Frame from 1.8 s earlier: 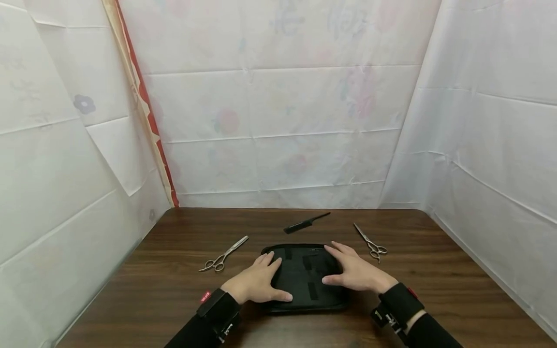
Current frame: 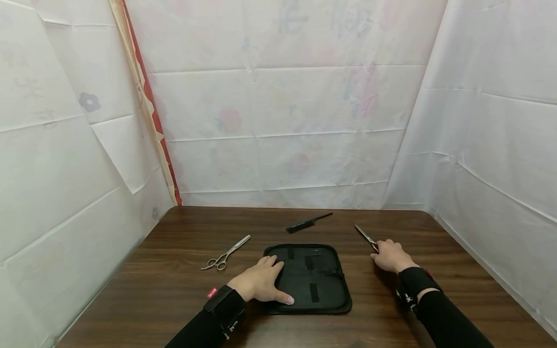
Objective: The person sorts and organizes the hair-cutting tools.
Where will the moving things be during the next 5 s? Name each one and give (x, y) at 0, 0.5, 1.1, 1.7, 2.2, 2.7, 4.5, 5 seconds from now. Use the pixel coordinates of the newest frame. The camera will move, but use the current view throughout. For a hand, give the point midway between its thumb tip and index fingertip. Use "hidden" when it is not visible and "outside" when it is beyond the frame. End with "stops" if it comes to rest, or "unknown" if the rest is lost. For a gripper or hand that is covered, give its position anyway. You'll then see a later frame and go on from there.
silver hair-cutting scissors: (370, 241) (375, 243) (374, 249) (374, 250) (374, 250) (369, 250) (339, 249) (334, 251)
right hand: (369, 252) (374, 259) (376, 264) (372, 267) (371, 266) (364, 262) (333, 262) (327, 265)

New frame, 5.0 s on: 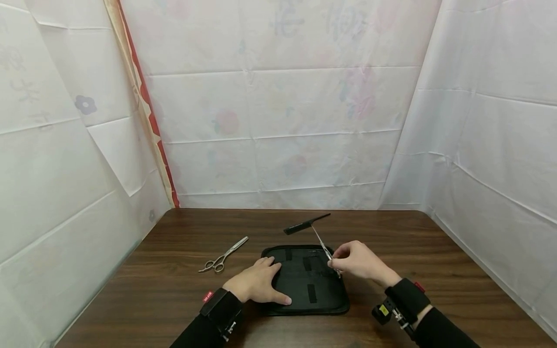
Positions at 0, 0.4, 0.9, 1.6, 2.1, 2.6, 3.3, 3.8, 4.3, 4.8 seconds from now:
silver hair-cutting scissors: (326, 249) (319, 250) (313, 252) (309, 254) (306, 253) (305, 251) (302, 252) stops
left hand: (277, 285) (277, 283) (275, 281) (283, 266) (288, 254) (288, 247) stops
right hand: (324, 265) (319, 267) (314, 269) (310, 271) (307, 271) (305, 268) (301, 271) (299, 270) stops

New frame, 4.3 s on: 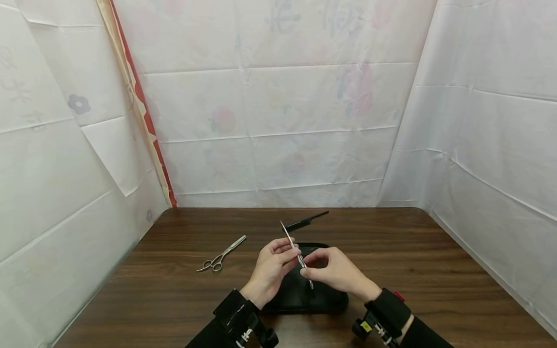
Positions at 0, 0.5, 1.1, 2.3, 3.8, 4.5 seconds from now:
silver hair-cutting scissors: (297, 251) (297, 252) (294, 252) (289, 253) (286, 253) (278, 244)
left hand: (290, 245) (289, 245) (287, 243) (284, 244) (281, 242) (275, 237)
right hand: (295, 269) (294, 270) (297, 270) (306, 284) stops

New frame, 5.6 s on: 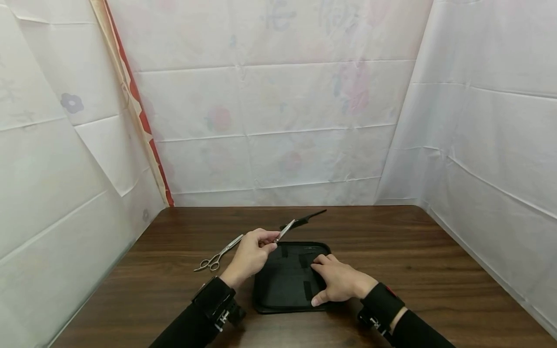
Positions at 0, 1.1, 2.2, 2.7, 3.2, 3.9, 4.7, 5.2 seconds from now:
silver hair-cutting scissors: (278, 238) (275, 242) (271, 248) (267, 249) (267, 249) (266, 250) (267, 251) (271, 251)
left hand: (271, 241) (265, 244) (259, 251) (253, 252) (251, 254) (251, 256) (252, 257) (256, 256)

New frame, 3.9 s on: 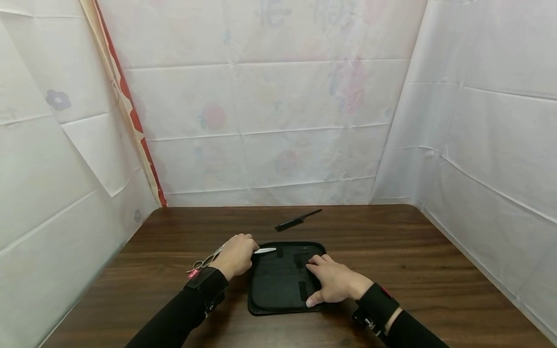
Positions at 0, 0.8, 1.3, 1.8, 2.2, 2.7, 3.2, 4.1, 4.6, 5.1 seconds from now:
silver hair-cutting scissors: (261, 250) (262, 252) (266, 252) (267, 250) (270, 250) (270, 250) (271, 250) stops
left hand: (245, 257) (247, 258) (251, 257) (253, 256) (256, 254) (257, 254) (257, 254) (259, 253) stops

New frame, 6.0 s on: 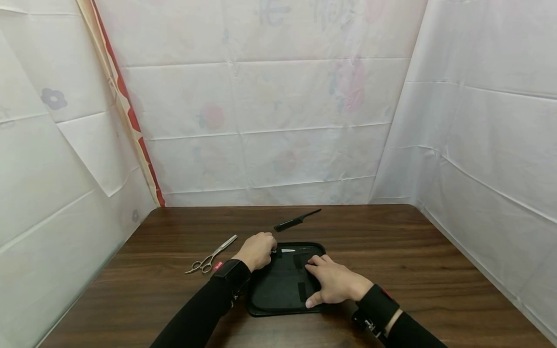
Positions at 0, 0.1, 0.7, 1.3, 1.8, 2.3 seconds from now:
left hand: (264, 254) (264, 254) (264, 255) (264, 254) (256, 252) (249, 254)

